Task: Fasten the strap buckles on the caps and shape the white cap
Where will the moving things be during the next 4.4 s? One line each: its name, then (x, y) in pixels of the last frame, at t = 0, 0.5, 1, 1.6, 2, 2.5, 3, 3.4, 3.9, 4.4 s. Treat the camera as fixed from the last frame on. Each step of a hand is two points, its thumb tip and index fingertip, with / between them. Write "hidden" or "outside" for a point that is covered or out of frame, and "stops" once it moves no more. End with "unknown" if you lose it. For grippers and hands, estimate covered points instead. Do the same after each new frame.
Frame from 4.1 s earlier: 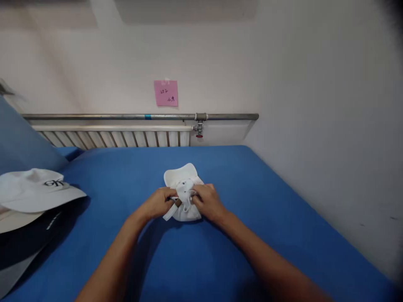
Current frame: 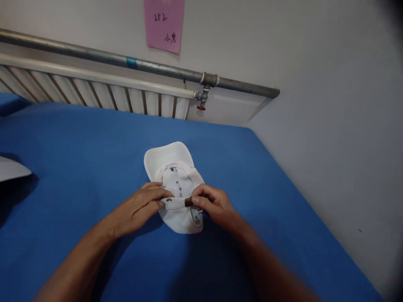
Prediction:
white cap with small dark emblem: (176, 185) (168, 185) (167, 183) (166, 186) (166, 186) (166, 188) (164, 187) (165, 187) (167, 189) (171, 197)
left hand: (162, 201)/(174, 200) (164, 216)/(171, 214) (171, 204)/(174, 198) (176, 202)/(172, 193) (179, 206)/(174, 195) (179, 205)/(175, 194) (178, 203)/(174, 194) (176, 204)/(174, 193) (175, 208)/(173, 201) (178, 227)/(174, 229)
right hand: (193, 198)/(195, 204) (183, 217)/(171, 212) (177, 218)/(179, 219) (180, 211)/(183, 216) (182, 214)/(184, 219) (178, 216)/(177, 222) (178, 210)/(178, 211) (180, 217)/(179, 203) (183, 217)/(181, 208) (191, 225)/(194, 222)

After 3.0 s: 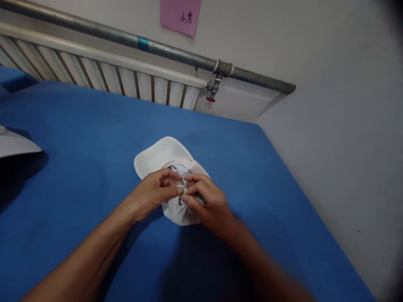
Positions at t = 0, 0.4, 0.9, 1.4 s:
white cap with small dark emblem: (173, 172) (173, 173) (176, 174) (180, 182)
left hand: (186, 188)/(181, 180) (185, 189)/(181, 180) (184, 193)/(181, 186) (186, 210)/(181, 212)
right hand: (186, 194)/(186, 196) (188, 202)/(187, 189) (190, 202)/(189, 194) (198, 210)/(201, 208)

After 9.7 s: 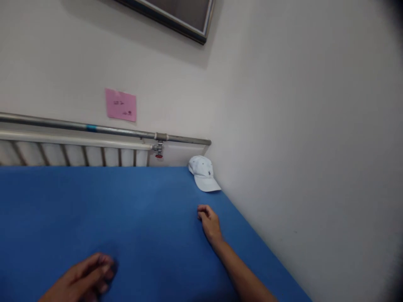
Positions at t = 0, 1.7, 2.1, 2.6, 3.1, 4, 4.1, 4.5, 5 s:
white cap with CK logo: hidden (132, 253) (98, 277) (122, 262) (100, 277) (101, 287) (104, 286) (104, 287) (106, 288)

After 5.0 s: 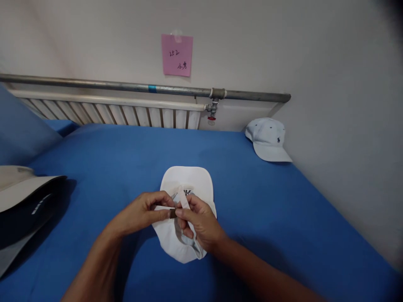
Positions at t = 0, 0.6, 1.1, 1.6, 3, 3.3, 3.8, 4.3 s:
left hand: (175, 212)/(175, 210) (166, 203)/(165, 202) (167, 204)/(165, 203) (168, 207)/(167, 206) (171, 210)/(170, 210) (169, 202)/(170, 209) (168, 224)/(172, 225) (182, 222)/(172, 228)
right hand: (176, 208)/(179, 206) (180, 204)/(181, 211) (179, 208)/(181, 216) (177, 211)/(182, 217) (176, 215)/(178, 220) (184, 212)/(181, 207) (177, 225)/(177, 228) (182, 217)/(191, 227)

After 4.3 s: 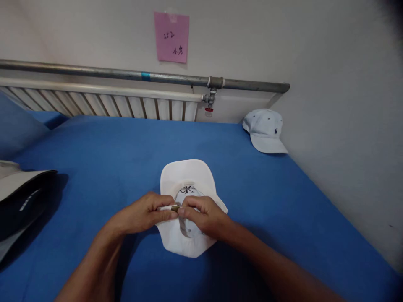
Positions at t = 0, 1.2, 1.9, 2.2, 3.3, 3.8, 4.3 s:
white cap with CK logo: (189, 208) (172, 219) (156, 212) (177, 220) (182, 217) (181, 203) (190, 242)
left hand: (180, 214)/(170, 220) (124, 199)/(132, 211) (105, 166)/(114, 183) (131, 177)/(137, 187) (167, 191)/(168, 189) (165, 195)/(163, 187) (170, 232)/(171, 210)
right hand: (179, 209)/(188, 219) (221, 180)/(214, 173) (212, 186)/(207, 187) (222, 178)/(219, 182) (218, 173)/(215, 166) (222, 174)/(215, 177) (209, 220)/(196, 201)

